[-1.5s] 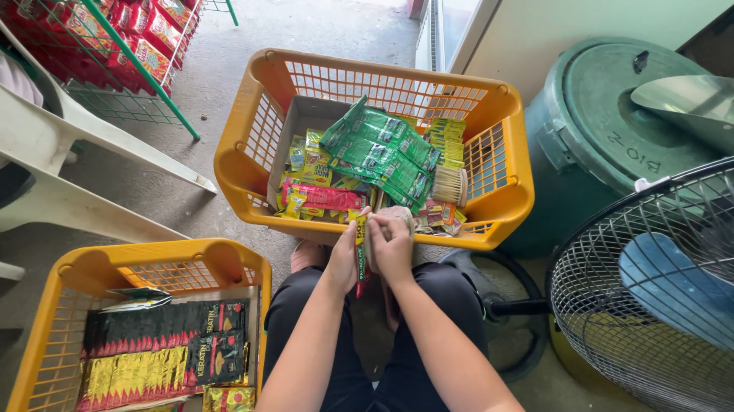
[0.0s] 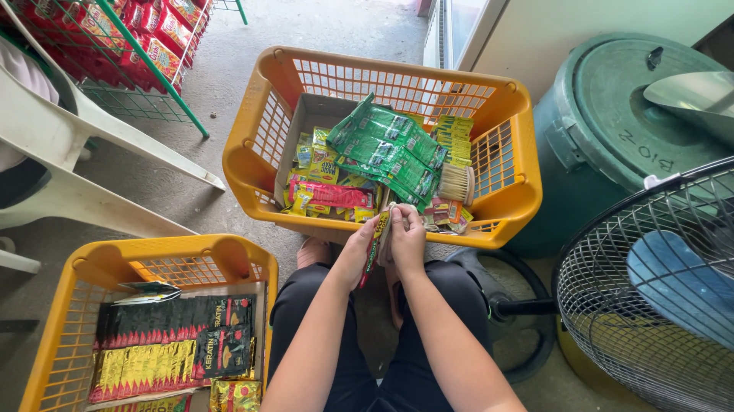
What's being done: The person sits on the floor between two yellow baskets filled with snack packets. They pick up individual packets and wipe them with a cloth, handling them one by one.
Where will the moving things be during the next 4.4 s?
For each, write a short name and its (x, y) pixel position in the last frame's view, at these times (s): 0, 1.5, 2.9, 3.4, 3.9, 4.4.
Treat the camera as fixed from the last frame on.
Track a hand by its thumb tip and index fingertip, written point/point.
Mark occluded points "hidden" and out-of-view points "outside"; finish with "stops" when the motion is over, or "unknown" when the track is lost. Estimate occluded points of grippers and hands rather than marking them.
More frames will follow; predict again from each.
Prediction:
left hand: (370, 221)/(383, 213) (361, 216)/(374, 212) (355, 219)/(374, 215) (358, 220)/(377, 216) stops
right hand: (392, 209)/(392, 206) (374, 217)/(375, 209) (366, 222)/(368, 213) stops

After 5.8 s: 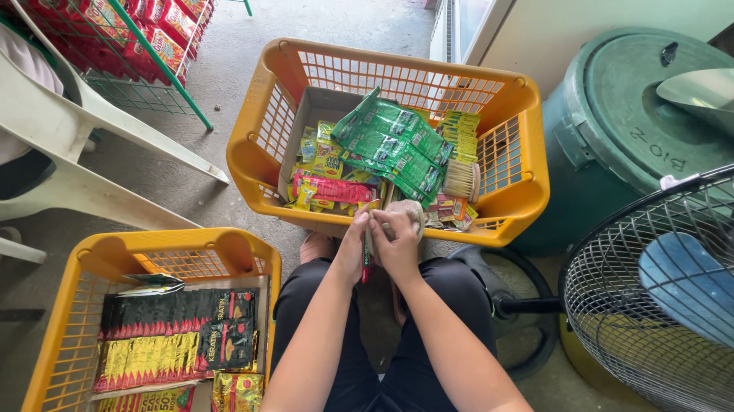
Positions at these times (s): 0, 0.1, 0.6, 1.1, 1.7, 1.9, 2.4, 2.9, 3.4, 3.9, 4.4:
left hand: (361, 215)/(369, 202) (371, 216)/(378, 202) (375, 218)/(382, 201) (370, 212)/(388, 204) (368, 213)/(382, 199) (366, 216)/(377, 197) (366, 215)/(380, 200) (359, 207)/(381, 202) (363, 208)/(384, 202) (366, 215)/(389, 212) (371, 220)/(390, 215)
right hand: (367, 223)/(371, 211) (377, 217)/(380, 207) (380, 216)/(384, 205) (372, 221)/(375, 210) (370, 220)/(373, 209) (371, 222)/(376, 210) (366, 225)/(370, 213) (374, 219)/(378, 208) (375, 218)/(380, 208) (380, 215)/(384, 205) (380, 213)/(386, 204)

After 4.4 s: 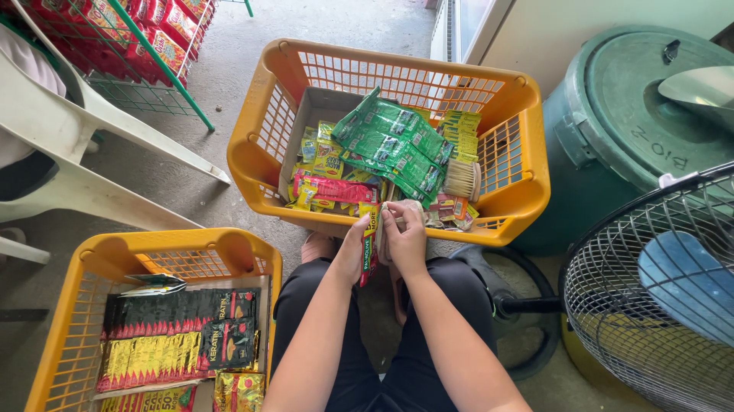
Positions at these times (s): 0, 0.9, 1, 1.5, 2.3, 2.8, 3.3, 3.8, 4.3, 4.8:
left hand: (370, 220)/(390, 215) (352, 210)/(375, 205) (348, 210)/(371, 205) (338, 206)/(364, 201) (345, 211)/(366, 213) (350, 211)/(378, 211) (350, 211)/(378, 210) (360, 213)/(379, 214) (363, 213)/(378, 212) (356, 213)/(376, 214)
right hand: (380, 213)/(385, 204) (371, 221)/(375, 211) (369, 223)/(373, 211) (364, 228)/(367, 216) (350, 241)/(348, 232) (364, 228)/(368, 216) (363, 227)/(367, 215) (367, 225)/(371, 214) (367, 224)/(374, 208) (365, 227)/(368, 213)

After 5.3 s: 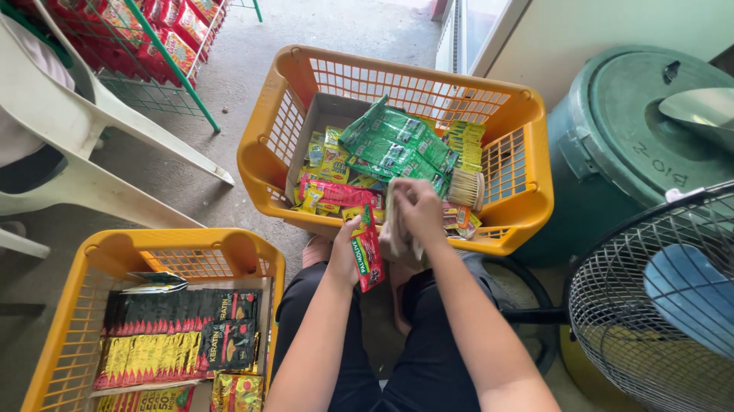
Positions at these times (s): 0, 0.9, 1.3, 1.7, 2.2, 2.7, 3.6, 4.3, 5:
left hand: (360, 217)/(369, 214) (348, 209)/(346, 202) (334, 203)/(354, 197) (329, 207)/(365, 198) (333, 207)/(366, 198) (337, 206)/(363, 198) (347, 209)/(370, 203) (346, 208)/(368, 199) (331, 202)/(354, 193)
right hand: (393, 195)/(396, 184) (394, 211)/(392, 213) (348, 244)/(342, 223) (352, 245)/(346, 211) (356, 244)/(346, 216) (352, 238)/(353, 228) (365, 229)/(358, 210) (367, 224)/(365, 209) (357, 229)/(356, 209)

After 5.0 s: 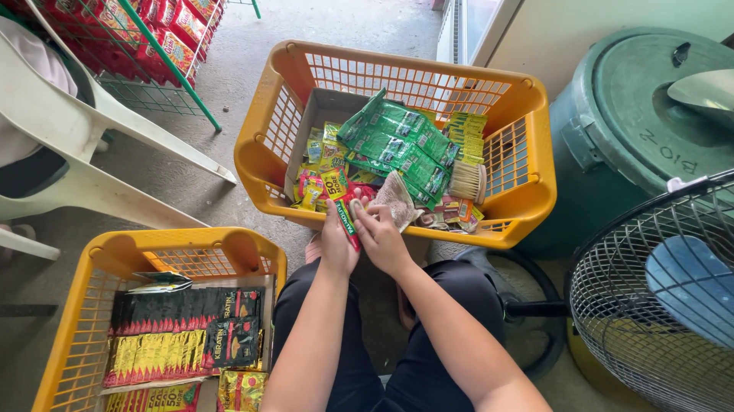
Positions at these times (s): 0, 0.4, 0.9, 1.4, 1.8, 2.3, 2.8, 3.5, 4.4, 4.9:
left hand: (326, 198)/(350, 188) (320, 199)/(338, 186) (297, 212)/(325, 195) (291, 212)/(310, 203) (304, 209)/(320, 199) (302, 209)/(316, 200) (302, 206)/(314, 200) (306, 202)/(333, 195) (307, 203)/(348, 199) (300, 205)/(348, 199)
right hand: (354, 224)/(352, 204) (358, 224)/(358, 203) (341, 254)/(333, 231) (338, 262)/(328, 241) (351, 240)/(348, 216) (349, 242)/(347, 219) (340, 259)/(332, 241) (348, 243)/(339, 226) (339, 257)/(334, 231) (339, 260)/(334, 231)

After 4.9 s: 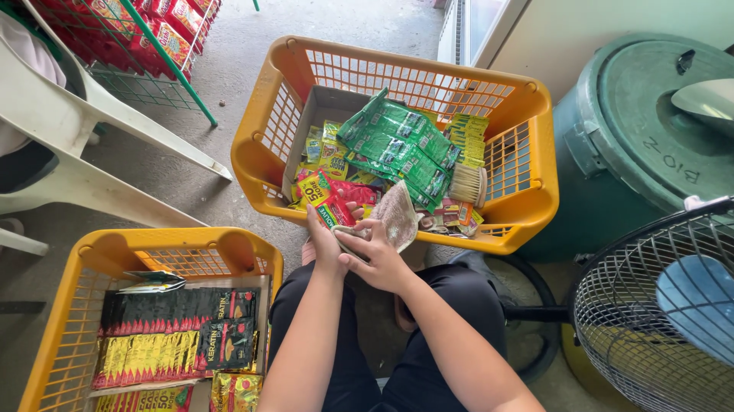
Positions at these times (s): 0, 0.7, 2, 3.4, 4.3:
left hand: (300, 202)/(348, 197) (325, 203)/(357, 203) stops
right hand: (339, 258)/(334, 229) (344, 248)/(340, 220) (352, 236)/(351, 210) (359, 249)/(342, 226) (360, 246)/(343, 227)

